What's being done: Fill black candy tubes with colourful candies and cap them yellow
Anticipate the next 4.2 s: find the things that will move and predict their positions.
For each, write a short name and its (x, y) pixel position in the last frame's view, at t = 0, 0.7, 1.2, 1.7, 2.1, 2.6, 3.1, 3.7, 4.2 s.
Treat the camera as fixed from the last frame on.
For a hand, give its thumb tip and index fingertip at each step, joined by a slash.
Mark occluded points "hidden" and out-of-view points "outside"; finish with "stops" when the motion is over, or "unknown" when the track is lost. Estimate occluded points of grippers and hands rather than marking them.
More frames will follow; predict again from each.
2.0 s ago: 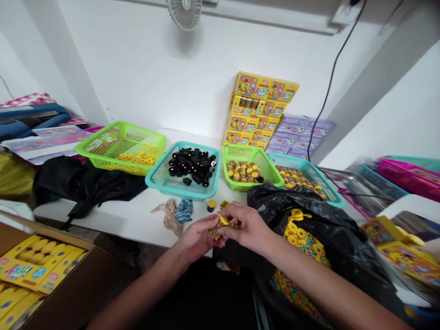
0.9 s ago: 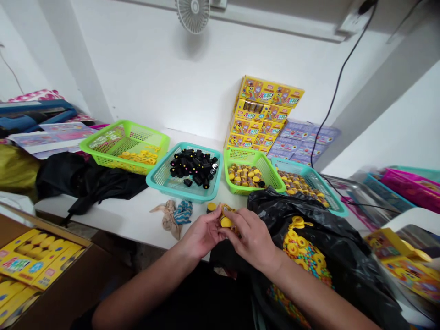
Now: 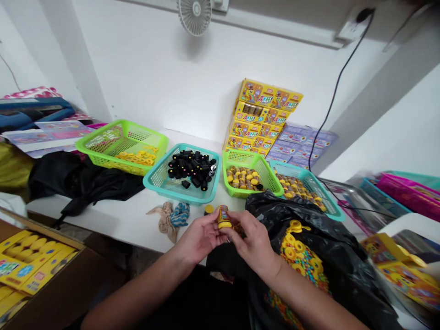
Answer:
left hand: (219, 211)/(226, 211) (221, 214)/(225, 218) (219, 212)/(224, 215) (216, 211)/(224, 214) (218, 217)/(223, 219) (219, 214)/(219, 214) (221, 214)/(214, 218) (221, 216)/(211, 219) (218, 213)/(218, 216)
right hand: (226, 227)/(226, 216) (229, 229)/(222, 223) (226, 227)/(220, 219) (225, 227)/(222, 216) (225, 227)/(221, 225) (223, 229)/(220, 222) (226, 230)/(222, 220) stops

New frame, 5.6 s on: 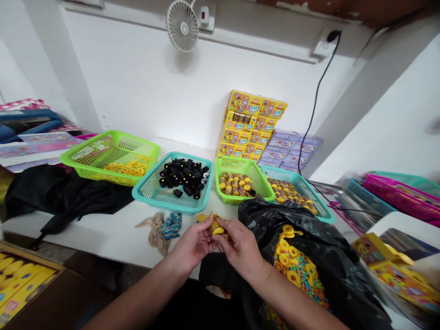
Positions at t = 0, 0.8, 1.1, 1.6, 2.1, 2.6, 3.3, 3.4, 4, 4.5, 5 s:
left hand: (212, 217)/(215, 219) (214, 218)/(218, 221) (214, 217)/(219, 224) (213, 219)/(219, 222) (217, 225)/(220, 227) (213, 222)/(218, 225) (214, 218)/(219, 221) (212, 218)/(221, 222) (214, 219)/(221, 221) (215, 220)/(218, 222) (219, 217)/(218, 232)
right hand: (217, 235)/(215, 223) (218, 234)/(216, 228) (219, 233)/(214, 226) (221, 231)/(217, 222) (223, 234)/(217, 234) (221, 234)/(215, 228) (221, 235)/(215, 226) (222, 233)/(216, 226) (223, 232)/(216, 224) (227, 228)/(221, 223) (224, 230)/(223, 239)

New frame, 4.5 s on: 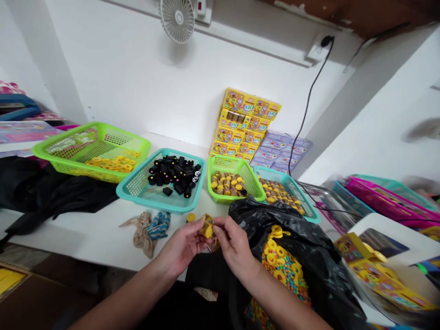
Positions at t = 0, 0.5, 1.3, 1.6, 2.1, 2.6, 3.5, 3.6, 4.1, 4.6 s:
candy tube with yellow cap and printed sleeve: (207, 229) (208, 234) (242, 185) hidden hidden hidden hidden hidden hidden hidden
black candy tube with yellow cap: (191, 219) (191, 219) (191, 219) (191, 219) (191, 219) (189, 220) (247, 228) (245, 230) (235, 229) (226, 228)
left hand: (205, 219)/(209, 222) (210, 216)/(208, 231) (197, 222)/(195, 238) (195, 222)/(185, 239) (178, 223)/(175, 231) (161, 229)/(159, 235) (217, 225)/(210, 219) (218, 225)/(210, 221) (219, 223)/(210, 226) (212, 223)/(208, 224)
right hand: (218, 228)/(212, 223) (214, 230)/(212, 239) (237, 187)/(240, 185) (224, 170)/(228, 168) (214, 173)/(219, 179) (182, 220)/(188, 222) (244, 224)/(245, 228) (241, 224)/(242, 229) (237, 223)/(239, 227) (226, 220)/(226, 222)

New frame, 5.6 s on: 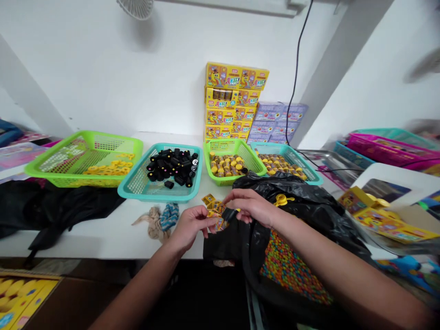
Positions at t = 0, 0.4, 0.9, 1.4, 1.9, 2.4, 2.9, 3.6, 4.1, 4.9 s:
black candy tube with yellow cap: (229, 214) (228, 218) (233, 225) (234, 223) (230, 221) (226, 220) (222, 224) (219, 227) (216, 221) (223, 214)
yellow printed label sleeve: (219, 225) (221, 222) (223, 234) (224, 229) (224, 232) (220, 233) (220, 232) (217, 230) (213, 221) (222, 212)
left hand: (219, 219)/(210, 222) (222, 218)/(222, 226) (228, 233)/(220, 233) (227, 233)/(221, 231) (229, 231)/(228, 228) (224, 223)/(228, 227) (222, 219)/(228, 218) (217, 211)/(223, 216) (222, 221)/(214, 213) (220, 203)/(221, 203)
right hand: (227, 205)/(224, 205) (229, 221)/(228, 225) (234, 216)/(233, 216) (233, 214)/(234, 215) (225, 216)/(229, 216) (229, 220)/(225, 214) (221, 226)/(213, 216) (222, 229)/(220, 222) (220, 229)/(216, 214) (226, 223)/(220, 208)

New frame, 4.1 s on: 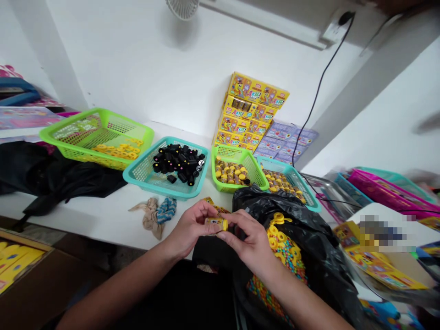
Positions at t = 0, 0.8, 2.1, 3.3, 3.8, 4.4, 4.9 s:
yellow printed label sleeve: (214, 225) (223, 217) (220, 218) hidden hidden hidden hidden
black candy tube with pink dot: hidden hidden hidden hidden hidden (203, 205) (264, 229)
left hand: (223, 227)/(216, 216) (222, 208)/(224, 209) (222, 211)/(224, 214) (180, 210)/(178, 211) (190, 214)/(187, 219) (207, 207)/(204, 210) (244, 238)/(239, 226)
right hand: (219, 234)/(218, 218) (226, 229)/(223, 213) (218, 224)/(224, 221) (221, 196)/(227, 202) (173, 179)/(173, 173) (216, 213)/(199, 203) (254, 237)/(258, 229)

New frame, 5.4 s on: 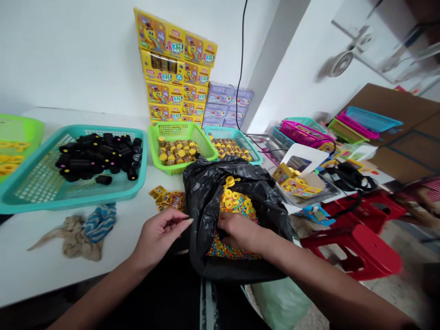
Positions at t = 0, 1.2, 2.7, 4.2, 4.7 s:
black candy tube with pink dot: (222, 230) (221, 222) (216, 224) (227, 226) (233, 224)
yellow cap with tab: hidden hidden (224, 222) (232, 225) (238, 220)
left hand: (191, 221)/(189, 221) (229, 231)/(226, 221) (226, 231)/(223, 224) (232, 218)/(232, 223) (242, 229)/(235, 223)
right hand: (225, 239)/(220, 233) (236, 209)/(229, 204) (222, 221)/(225, 219) (231, 212)/(231, 220) (239, 209)/(235, 220)

